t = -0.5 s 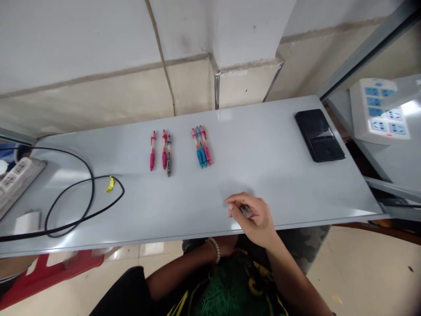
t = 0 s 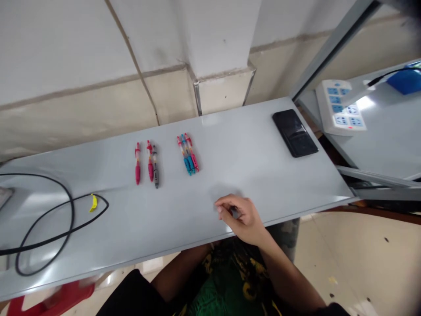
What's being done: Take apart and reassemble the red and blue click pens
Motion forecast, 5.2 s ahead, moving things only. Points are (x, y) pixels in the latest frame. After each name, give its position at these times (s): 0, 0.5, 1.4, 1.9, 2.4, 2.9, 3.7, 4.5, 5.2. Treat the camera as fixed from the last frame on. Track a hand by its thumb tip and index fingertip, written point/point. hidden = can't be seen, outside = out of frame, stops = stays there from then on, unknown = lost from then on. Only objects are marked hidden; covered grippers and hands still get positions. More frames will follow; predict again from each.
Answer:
red click pen: (192, 153) (192, 153) (205, 147) (182, 165) (178, 161) (179, 162) (180, 157) (187, 154) (184, 157)
right hand: (218, 209)/(214, 210) (217, 209)/(213, 209) (208, 162)/(207, 159) (194, 173)/(193, 176) (196, 168)/(192, 166) (193, 171)/(193, 164) (195, 166)/(199, 163) (199, 166)/(202, 160) (197, 165)/(203, 163)

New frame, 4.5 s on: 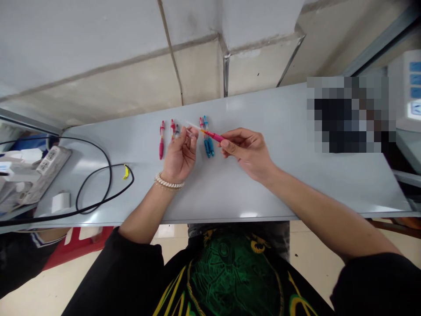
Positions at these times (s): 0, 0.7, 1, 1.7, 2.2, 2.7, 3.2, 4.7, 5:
red click pen: (207, 133) (203, 136) (202, 135) (197, 140) stops
left hand: (183, 124)/(190, 128) (175, 122)/(180, 126) (173, 122)/(177, 126) (177, 125)/(181, 130) (175, 125)/(179, 129) (192, 128)/(189, 136) (188, 128)/(188, 134) (192, 130)/(189, 135) (193, 131)/(190, 135)
right hand: (220, 143)/(223, 140) (217, 142)/(223, 143) (217, 143)/(225, 145) (214, 147)/(222, 148) (216, 145)/(223, 148) (217, 150)/(217, 154) (212, 153)/(218, 139) (216, 146)/(220, 159) (215, 148)/(218, 158)

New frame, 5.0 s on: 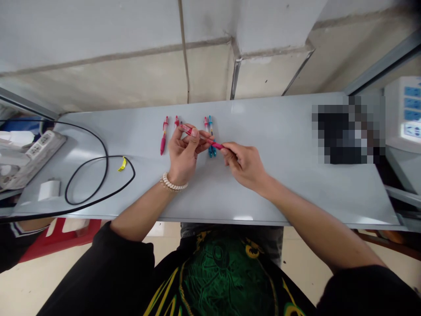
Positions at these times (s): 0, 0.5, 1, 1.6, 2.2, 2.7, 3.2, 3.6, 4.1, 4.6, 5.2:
red click pen: (204, 138) (206, 140) hidden hidden (184, 120) (192, 129) (188, 128) (186, 129) (190, 127) stops
left hand: (200, 129)/(195, 133) (199, 128)/(194, 128) (164, 115)/(180, 136) (172, 122)/(169, 131) (193, 143)/(198, 125) (190, 141)/(185, 122) (184, 136)/(171, 121) (184, 137)/(175, 124) stops
right hand: (220, 148)/(221, 159) (217, 149)/(219, 160) (210, 166)/(211, 157) (214, 168)/(224, 170) (214, 171)/(222, 174) (212, 171)/(217, 174) (210, 171)/(216, 175) (210, 171)/(216, 176) (218, 172)/(219, 179) (218, 172)/(220, 178) (217, 161)/(215, 164)

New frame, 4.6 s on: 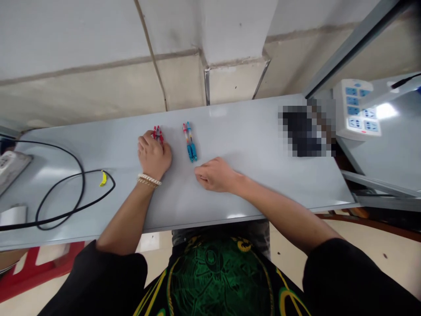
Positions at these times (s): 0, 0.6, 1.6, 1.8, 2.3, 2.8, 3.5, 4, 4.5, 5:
blue click pen: (192, 141) (192, 141) (196, 139) (197, 140) (205, 132) (179, 142) (184, 144) (184, 145) (184, 144) (191, 137)
blue click pen with red clip: (188, 142) (188, 142) (185, 143) (188, 141) (201, 145) (199, 150) stops
left hand: (164, 144)/(154, 132) (164, 142)/(155, 129) (185, 148)/(188, 145) (193, 153)/(195, 149) (205, 163)/(206, 157) (170, 130)/(173, 132) (177, 134)/(177, 141) (173, 133)/(175, 139) (175, 133)/(175, 139) (144, 124)/(153, 132)
right hand: (201, 175)/(203, 181) (198, 165)/(198, 168) (203, 155)/(198, 156) (202, 153)/(200, 154) (211, 142)/(205, 141) (199, 153)/(194, 150) (199, 151)/(193, 148) (197, 150)/(198, 148) (197, 151)/(195, 145) (199, 145)/(202, 144)

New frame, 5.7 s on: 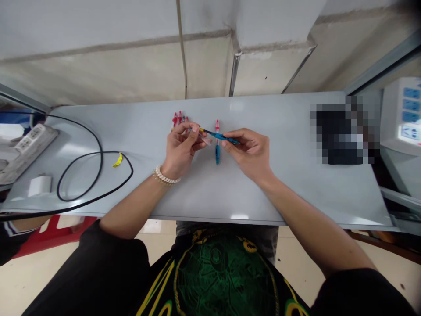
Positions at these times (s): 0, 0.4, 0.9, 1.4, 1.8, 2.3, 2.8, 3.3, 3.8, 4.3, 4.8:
blue click pen: (212, 133) (212, 133) (207, 129) (204, 134) (206, 134) (204, 133) (203, 134) (201, 135) (181, 145) (195, 147) (191, 134)
left hand: (202, 123)/(196, 128) (206, 128)/(201, 124) (178, 112)/(170, 115) (198, 122)/(187, 118) (199, 125)/(191, 120) (196, 123)/(187, 119) (196, 122)/(186, 118) (194, 117)/(194, 122) (162, 113)/(171, 130) (204, 140)/(195, 114) (204, 136)/(199, 125)
right hand: (218, 141)/(221, 138) (223, 134)/(224, 138) (224, 135)/(227, 137) (218, 143)/(219, 141) (223, 135)/(222, 135) (218, 141)/(223, 139) (219, 141)/(222, 143) (212, 145)/(218, 159) (214, 145)/(218, 152) (214, 157)/(212, 155) (219, 156)/(215, 157)

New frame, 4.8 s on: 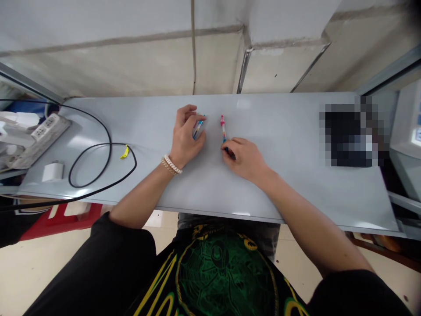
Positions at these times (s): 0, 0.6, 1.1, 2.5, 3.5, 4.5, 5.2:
blue click pen: (198, 129) (200, 124) (203, 118) stops
blue click pen with red clip: (224, 135) (207, 129) (209, 129) (217, 125) (216, 123) (213, 129) (210, 127)
left hand: (210, 132)/(206, 121) (212, 121)/(208, 120) (211, 121)/(204, 124) (191, 106)/(191, 116) (194, 112)/(196, 116) (211, 120)/(206, 124) (209, 119)/(206, 123)
right hand: (224, 152)/(220, 153) (220, 148)/(220, 142) (225, 140)/(220, 140) (229, 131)/(229, 132) (231, 129)/(234, 130) (220, 141)/(228, 133) (223, 138)/(227, 136)

